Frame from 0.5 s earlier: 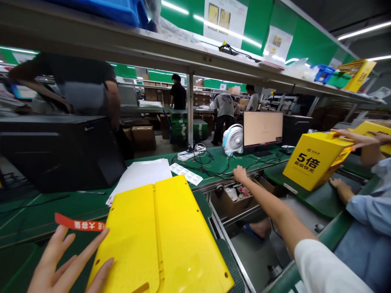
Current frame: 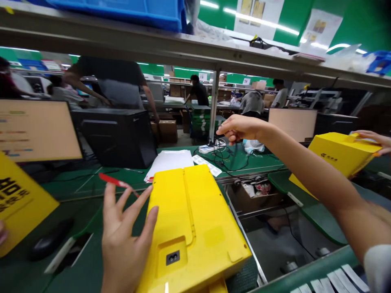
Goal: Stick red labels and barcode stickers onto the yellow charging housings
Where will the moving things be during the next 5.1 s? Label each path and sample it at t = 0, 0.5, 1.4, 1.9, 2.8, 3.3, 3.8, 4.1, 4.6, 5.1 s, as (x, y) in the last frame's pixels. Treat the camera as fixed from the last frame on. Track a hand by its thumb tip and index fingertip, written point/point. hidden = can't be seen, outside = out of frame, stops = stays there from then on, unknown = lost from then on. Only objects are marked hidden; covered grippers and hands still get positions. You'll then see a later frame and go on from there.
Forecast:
yellow charging housing: (191, 228) (199, 236) stops
red label strip: (116, 181) (101, 188) (68, 202) (89, 210) (105, 241) (70, 269) (125, 251) (179, 222) (243, 203) (240, 206)
black power cord: (221, 151) (114, 214) (131, 172) (181, 202) (247, 290) (183, 189) (167, 189) stops
right hand: (216, 135)/(225, 133) (140, 143)/(143, 145) (120, 227)/(144, 218) (159, 271)/(166, 269) (167, 269)/(166, 282) (175, 121)/(176, 140) (131, 205)/(138, 198) (192, 220)/(192, 219) unknown

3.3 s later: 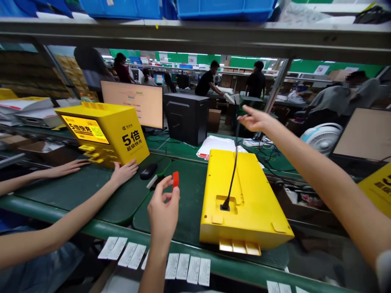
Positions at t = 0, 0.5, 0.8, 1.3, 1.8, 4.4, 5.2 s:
red label strip: (175, 180) (217, 175) (260, 167) (302, 182) (294, 186) (182, 165) (201, 164)
black power cord: (235, 163) (228, 172) stops
white barcode sticker: hidden hidden hidden hidden hidden (279, 207) (262, 204)
left hand: (180, 186)/(172, 177) (212, 173)/(209, 169) (242, 164)/(237, 149) (257, 182)/(257, 184) (251, 183)/(254, 184) (191, 192)/(172, 178) (215, 193)/(197, 175)
right hand: (244, 105)/(242, 121) (223, 152)/(223, 151) (270, 168)/(268, 169) unknown

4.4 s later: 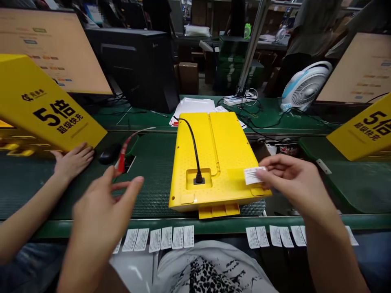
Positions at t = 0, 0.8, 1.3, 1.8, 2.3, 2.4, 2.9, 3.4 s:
red label strip: (127, 145) (156, 138) stops
white barcode sticker: (255, 175) (237, 173) stops
left hand: (146, 178)/(119, 164) (181, 172)/(155, 154) (182, 171)/(156, 155) stops
right hand: (254, 174)/(259, 163) (236, 174)/(243, 157) (235, 175)/(243, 157) (235, 174)/(242, 158) (236, 174)/(242, 160) (236, 174)/(241, 160) (236, 174)/(240, 161) (237, 170)/(238, 165)

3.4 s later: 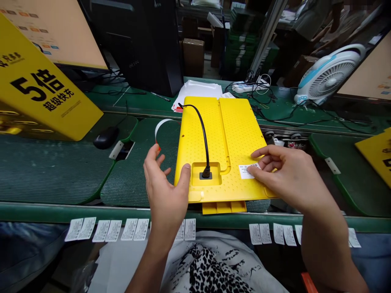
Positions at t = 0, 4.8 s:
red label strip: (161, 123) (275, 71)
left hand: (187, 165)/(160, 145) (222, 74)/(214, 80)
right hand: (251, 167)/(251, 161) (331, 85)/(309, 72)

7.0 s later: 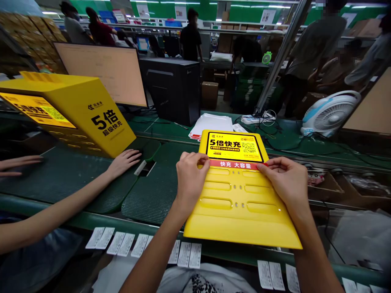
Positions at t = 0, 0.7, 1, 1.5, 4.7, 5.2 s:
left hand: (206, 161)/(209, 160) (206, 161)/(208, 159) (206, 161)/(209, 159) (200, 160)/(203, 158) (260, 242)/(258, 231) unknown
right hand: (254, 164)/(265, 165) (256, 163)/(264, 165) (256, 163)/(264, 166) (262, 159)/(269, 161) (226, 147)/(228, 145) (216, 149)/(217, 145)

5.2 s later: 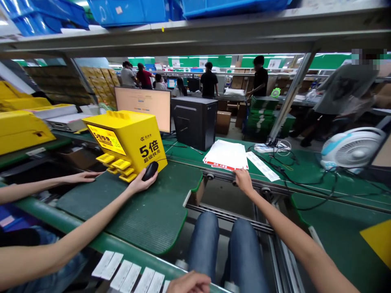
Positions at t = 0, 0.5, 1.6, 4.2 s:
red label with white backing sheet: (226, 157) (224, 158) outside outside
right hand: (231, 176)/(232, 172) (234, 171)/(234, 170) (264, 211)/(260, 202) outside/(303, 282)

